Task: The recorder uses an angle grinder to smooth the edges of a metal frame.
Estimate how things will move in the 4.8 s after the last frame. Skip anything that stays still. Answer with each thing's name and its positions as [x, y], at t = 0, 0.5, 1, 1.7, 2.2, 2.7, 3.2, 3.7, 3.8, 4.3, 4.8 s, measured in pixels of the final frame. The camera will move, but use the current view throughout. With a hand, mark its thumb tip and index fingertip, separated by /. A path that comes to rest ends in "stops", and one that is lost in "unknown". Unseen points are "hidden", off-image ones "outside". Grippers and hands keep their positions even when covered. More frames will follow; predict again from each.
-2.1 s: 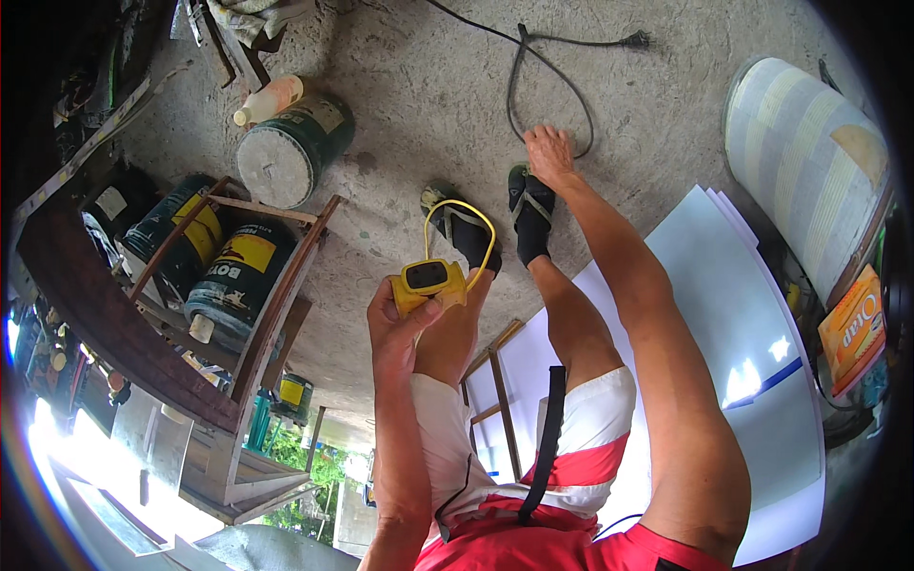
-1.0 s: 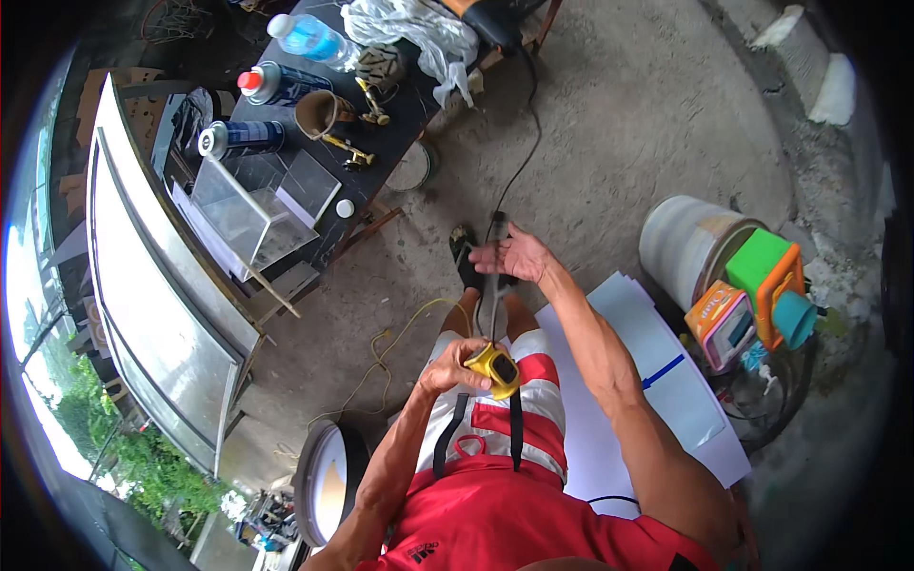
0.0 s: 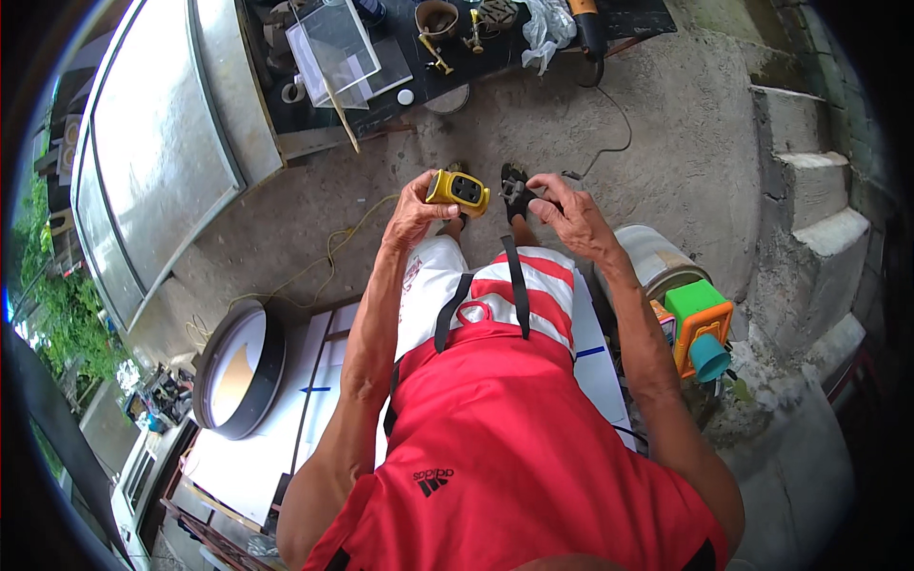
yellow extension cord socket: [460, 190] [455, 217] [453, 221] [459, 225] [455, 235] [441, 229] [382, 234] [377, 209] [377, 208] [345, 195] [335, 206]
orange and black angle grinder: [587, 23] [587, 23] [587, 23] [587, 23] [587, 23] [587, 23] outside [642, 79] [640, 106] [504, 212] [313, 298]
black power cord with plug: [526, 196] [492, 220] [482, 227] [486, 226] [478, 241] [468, 223] [391, 213] [372, 190] [371, 190] [358, 194] [325, 195]
left hand: [459, 211]/[454, 179] [468, 243]/[458, 209] [463, 245]/[453, 218] [468, 241]/[460, 221] [461, 249]/[451, 228] [456, 243]/[442, 224] [400, 236]/[384, 233] [389, 205]/[385, 215] [388, 202]/[384, 214] [357, 198]/[355, 208] [316, 305]/[326, 257]
right hand: [534, 204]/[533, 188] [509, 222]/[512, 212] [498, 233]/[503, 222] [496, 232]/[505, 230] [488, 242]/[492, 237] [591, 51]/[602, 38] [593, 14]/[592, 15] [660, 107]/[647, 104] [659, 137]/[648, 133] [526, 250]/[536, 231] [355, 332]/[359, 287]

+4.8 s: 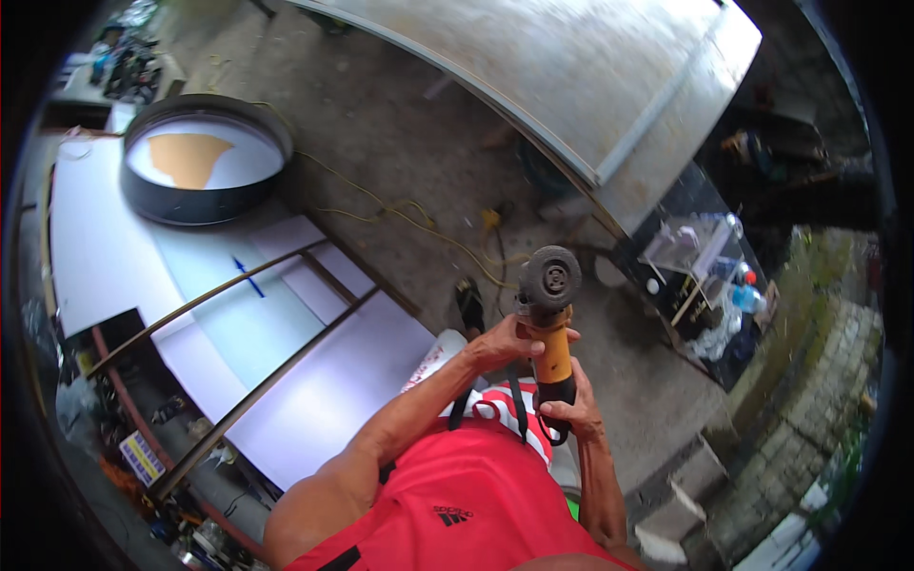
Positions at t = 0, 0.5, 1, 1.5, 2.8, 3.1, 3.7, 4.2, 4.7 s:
orange and black angle grinder: [550, 347] [529, 417] [485, 260] [405, 149] [710, 435] [719, 444] [729, 417] [630, 277] [588, 193]
left hand: [547, 356]/[568, 323] [526, 309]/[540, 281] [478, 192]/[479, 181] [488, 136]/[478, 130] [583, 357]/[620, 313] [601, 380]/[626, 335] [627, 359]/[630, 327] [576, 292]/[555, 295] [466, 186]/[447, 193]
right hand: [547, 409]/[551, 366] [563, 347]/[532, 309] [553, 344]/[547, 312] [475, 253]/[523, 193] [700, 321]/[693, 300] [688, 342]/[682, 323] [660, 346]/[666, 338] [581, 298]/[601, 293] [565, 266]/[586, 273]

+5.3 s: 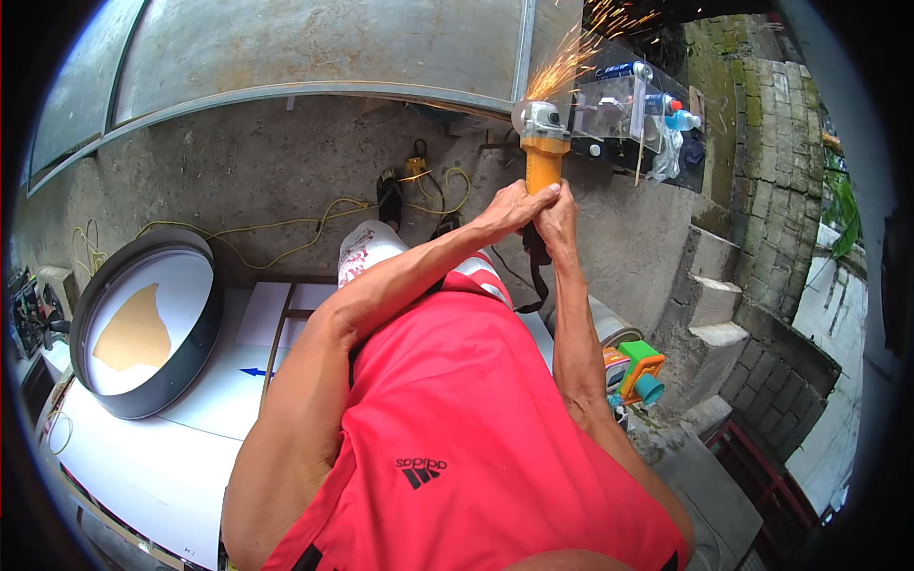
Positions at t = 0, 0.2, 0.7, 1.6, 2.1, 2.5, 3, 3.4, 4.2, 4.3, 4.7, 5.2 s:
orange and black angle grinder: [543, 168] [543, 165] [544, 166] [540, 158] [546, 160] [556, 153] [554, 138] [561, 133] [564, 131] [562, 133] [563, 133] [562, 147]
left hand: [556, 188]/[538, 204] [557, 186]/[541, 202] [554, 186]/[538, 201] [551, 181]/[539, 192] [556, 181]/[542, 191] [572, 174]/[562, 178] [577, 157]/[572, 160] [586, 155]/[578, 156] [589, 153]/[583, 157] [589, 153]/[585, 158] [591, 155]/[584, 160] [587, 170]/[582, 175]
right hand: [531, 189]/[545, 187] [532, 187]/[545, 186] [529, 187]/[545, 186] [529, 182]/[545, 179] [532, 184]/[550, 179] [546, 175]/[563, 169] [550, 165]/[567, 152] [558, 160]/[575, 149] [561, 158]/[578, 147] [561, 158]/[579, 147] [562, 159]/[576, 147] [567, 175]/[577, 167]

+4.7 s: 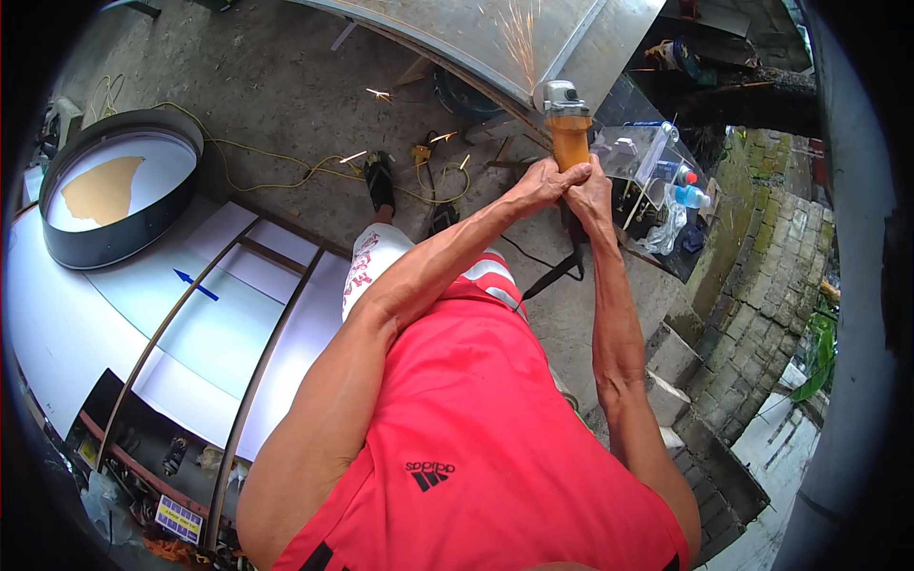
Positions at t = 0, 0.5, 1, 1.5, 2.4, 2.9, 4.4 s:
orange and black angle grinder: [570, 144] [564, 158] [565, 164] [565, 159] [578, 171] [578, 151] [576, 138]
left hand: [589, 169]/[581, 180] [580, 184]/[574, 196] [578, 182]/[572, 194] [579, 182]/[573, 200] [593, 194]/[581, 206] [597, 169]/[586, 176] [596, 159]/[590, 163]
right hand: [560, 169]/[577, 164] [558, 185]/[571, 184] [557, 186]/[569, 186] [556, 186]/[571, 188] [566, 199]/[580, 197] [569, 173]/[585, 171] [568, 165]/[588, 158]

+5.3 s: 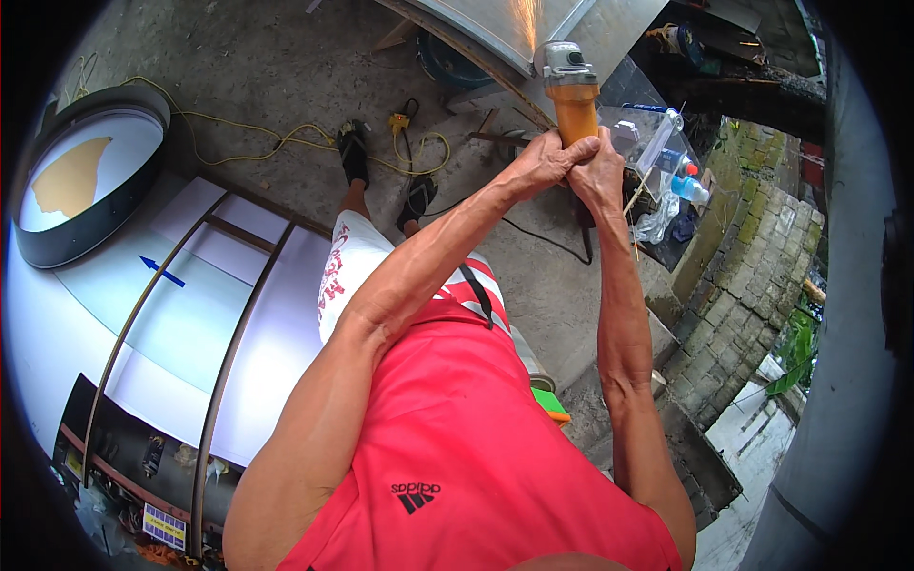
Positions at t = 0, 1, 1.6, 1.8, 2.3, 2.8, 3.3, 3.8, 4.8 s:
orange and black angle grinder: [576, 116] [587, 130] [572, 115] [574, 112] [575, 110] [583, 117] [576, 127] [576, 125] [572, 119]

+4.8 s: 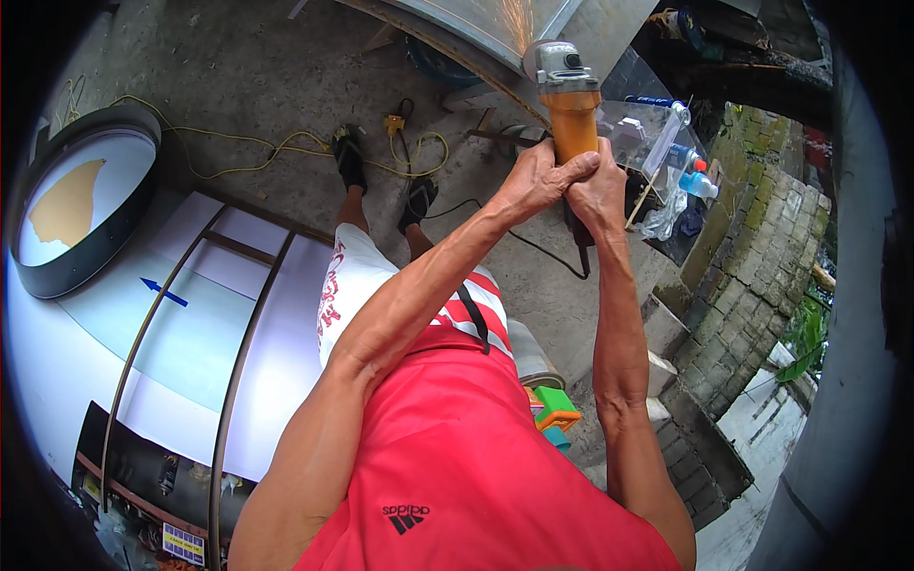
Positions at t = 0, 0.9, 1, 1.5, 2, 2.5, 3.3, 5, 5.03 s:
orange and black angle grinder: [573, 123] [572, 120] [583, 120] [593, 93] outside hidden hidden hidden hidden
left hand: [596, 156]/[582, 149] [601, 157]/[585, 149] [603, 163]/[581, 152] [593, 138]/[542, 133] outside unknown
right hand: [564, 158]/[584, 148] [567, 157]/[588, 144] [565, 159]/[588, 145] [553, 127]/[569, 127] outside outside unknown

